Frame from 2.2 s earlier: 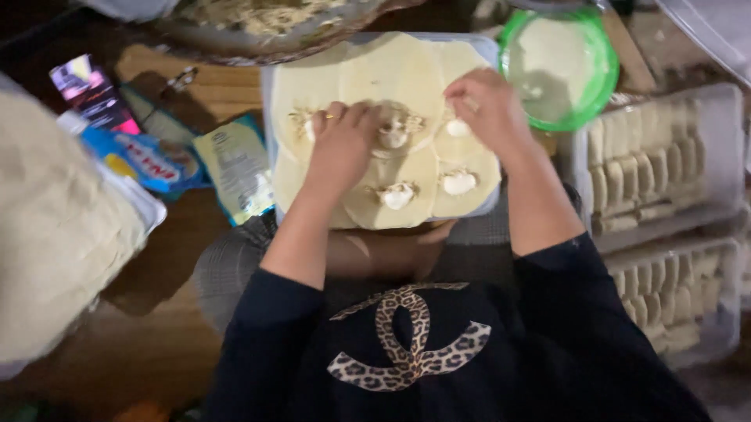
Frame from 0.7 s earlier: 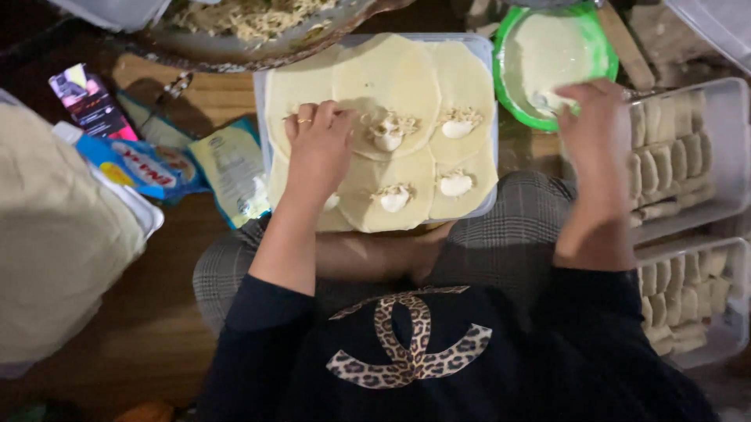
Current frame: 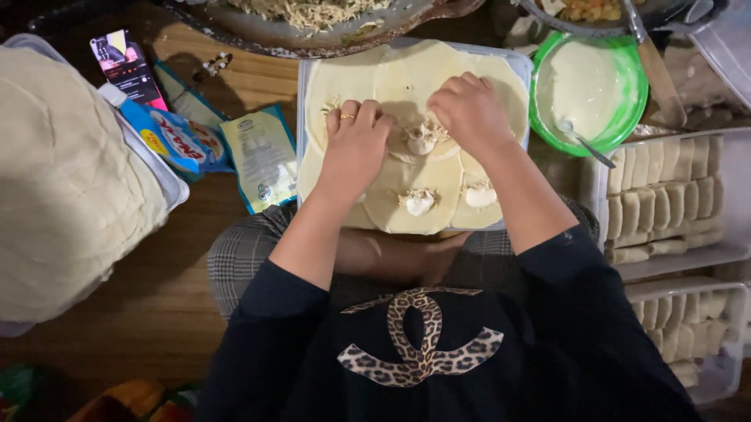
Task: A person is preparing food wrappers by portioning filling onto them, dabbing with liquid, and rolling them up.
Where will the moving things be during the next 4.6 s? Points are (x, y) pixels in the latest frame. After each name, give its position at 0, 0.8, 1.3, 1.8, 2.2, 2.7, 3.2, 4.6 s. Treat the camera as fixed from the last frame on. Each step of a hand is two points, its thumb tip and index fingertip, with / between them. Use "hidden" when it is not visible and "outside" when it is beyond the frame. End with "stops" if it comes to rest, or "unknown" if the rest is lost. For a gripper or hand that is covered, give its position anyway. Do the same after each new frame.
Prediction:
left hand: (378, 134)/(383, 127) (393, 151)/(397, 137) (399, 169)/(397, 163) (402, 145)/(401, 136) (394, 110)/(392, 111) (380, 121)/(384, 116) (376, 126)/(380, 123) (423, 159)/(421, 139)
right hand: (440, 108)/(431, 107) (445, 125)/(439, 122) (449, 136)/(449, 132) (455, 149)/(457, 149) (458, 114)/(452, 113) (424, 134)/(416, 117) (427, 128)/(415, 120) (441, 130)/(436, 127)

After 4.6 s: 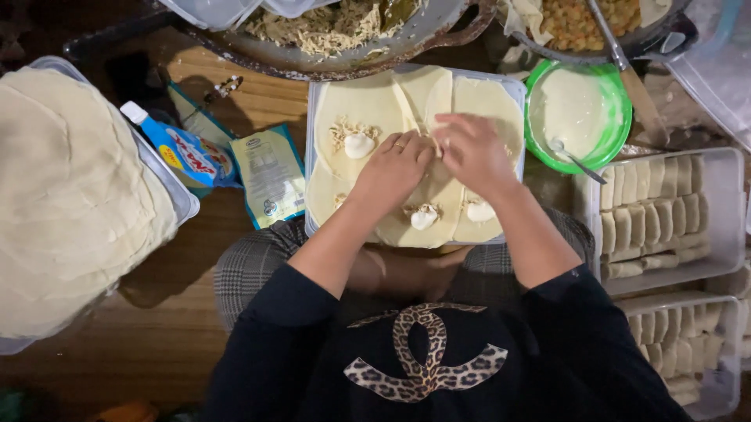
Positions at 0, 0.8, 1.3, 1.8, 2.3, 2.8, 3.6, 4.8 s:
round wrapper with filling: (425, 115) (421, 115) (418, 117) (419, 114) (423, 119) (425, 117) (433, 123) (435, 91)
left hand: (425, 172)/(423, 154) (404, 168)/(422, 141) (411, 174)/(432, 142) (415, 185)/(431, 141) (416, 187)/(431, 145) (398, 145)/(395, 136) (413, 143)/(415, 132) (409, 105)/(418, 90)
right hand: (442, 145)/(438, 142) (441, 89)/(451, 101) (409, 101)/(418, 106) (430, 92)/(424, 100) (406, 90)/(408, 95) (436, 138)/(438, 125) (446, 145)/(448, 134) (450, 101)/(440, 78)

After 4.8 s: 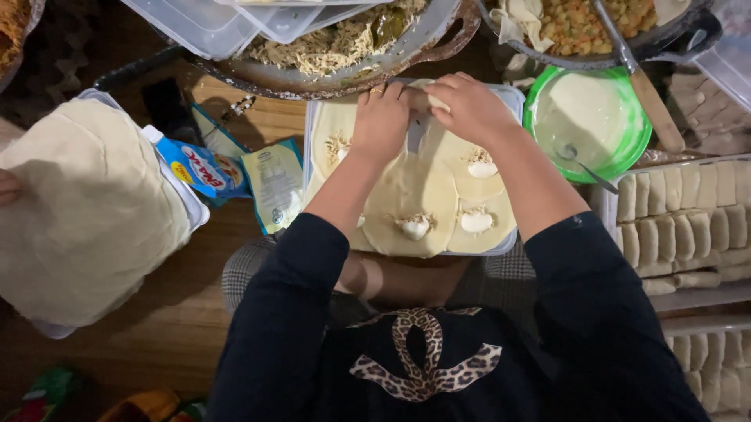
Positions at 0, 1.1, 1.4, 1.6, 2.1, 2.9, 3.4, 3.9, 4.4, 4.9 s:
round wrapper with filling: (422, 101) (427, 115) (438, 105) (440, 100) (444, 236) (589, 292) (701, 210) (656, 190) hidden hidden
small scrap of wrapper: hidden hidden hidden hidden hidden hidden hidden hidden (484, 251) (484, 195)
left hand: (397, 115)/(406, 100) (409, 112)/(407, 101) (410, 112)/(418, 100) (427, 121)/(435, 80) (365, 198)/(461, 191) (540, 307)/(578, 320) (489, 298)/(492, 286) (433, 263)/(437, 253) (390, 267)/(388, 242) (389, 256)/(380, 243)
right hand: (436, 110)/(427, 88) (446, 107)/(444, 105) (450, 118)/(443, 100) (450, 103)/(450, 78) (425, 318)/(440, 228) (596, 299)/(600, 270) (688, 212)/(719, 202) (645, 192)/(672, 204) (470, 254)/(478, 240) (459, 191)/(461, 187)

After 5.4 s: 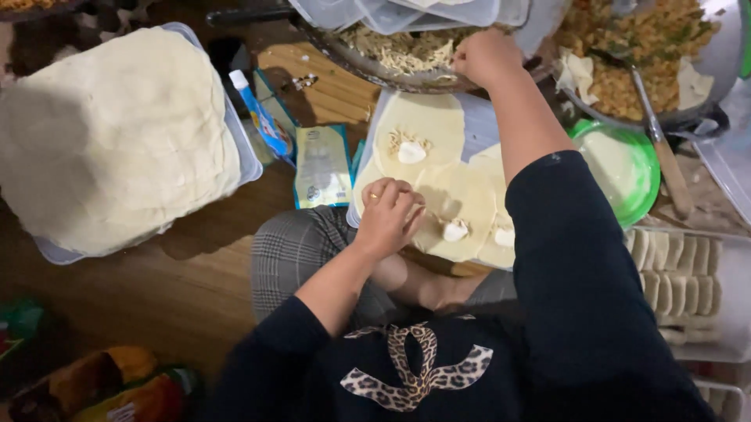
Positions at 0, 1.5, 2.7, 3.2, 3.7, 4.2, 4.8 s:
left hand: (423, 208)/(419, 201) (472, 225)/(471, 225) (438, 254)/(432, 252) (435, 223)/(437, 217) (414, 232)/(413, 228) (451, 238)/(454, 237) (481, 263)/(481, 218)
right hand: (459, 59)/(464, 70) (485, 235)/(479, 227) (467, 266)/(470, 260) (467, 227)/(465, 222) (445, 241)/(441, 225) (496, 250)/(499, 243) (484, 241)/(484, 238)

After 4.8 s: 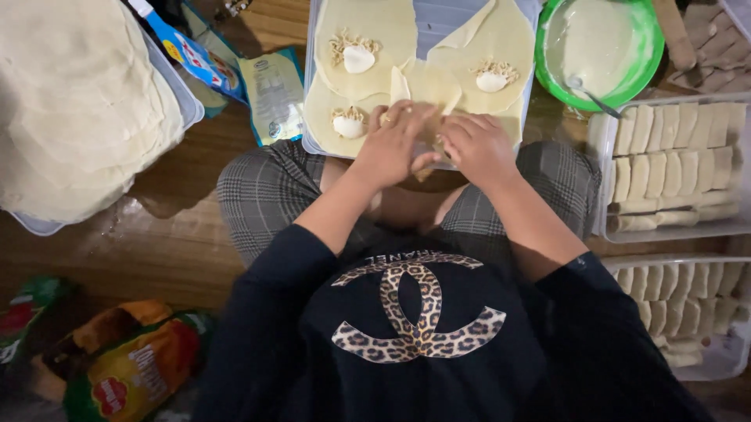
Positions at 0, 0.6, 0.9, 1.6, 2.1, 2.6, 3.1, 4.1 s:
round wrapper with filling: (425, 108) (418, 108) (420, 106) (419, 98) (419, 110) (416, 98) (417, 82) (422, 53)
left hand: (440, 158)/(434, 108) (406, 144)/(405, 126) (412, 157)/(410, 121) (431, 156)/(436, 122) (408, 143)/(409, 126) (401, 110)/(400, 96) (400, 83)/(405, 67) (395, 35)/(402, 36)
right hand: (442, 134)/(441, 130) (433, 142)/(430, 139) (430, 135)/(433, 119) (439, 91)/(439, 91) (424, 146)/(424, 120) (428, 111)/(434, 103) (439, 82)/(436, 76) (441, 64)/(443, 43)

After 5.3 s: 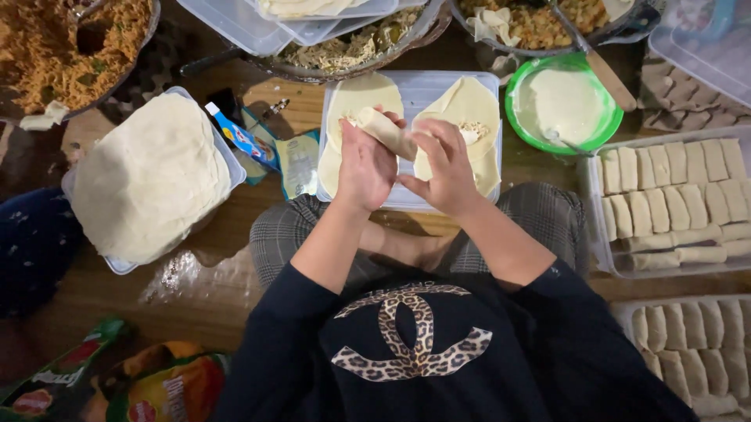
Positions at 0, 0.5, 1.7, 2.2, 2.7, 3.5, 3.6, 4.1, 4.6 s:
round wrapper with filling: (387, 132) (391, 138) (617, 179) (666, 158) hidden hidden hidden hidden hidden
left hand: (341, 127)/(385, 108) (347, 139)/(383, 114) (456, 179)/(461, 157) (396, 164)/(397, 165) (321, 96)/(322, 92) (330, 127)/(329, 128) (327, 117)/(326, 117) (328, 107)/(333, 107) (325, 126)/(319, 123)
right hand: (393, 179)/(409, 133) (426, 146)/(427, 148) (619, 182)/(616, 176) (664, 159)/(686, 164) (686, 184)/(690, 184) (374, 133)/(377, 130) (377, 118)/(377, 114) (344, 126)/(340, 104) (343, 128)/(337, 114)

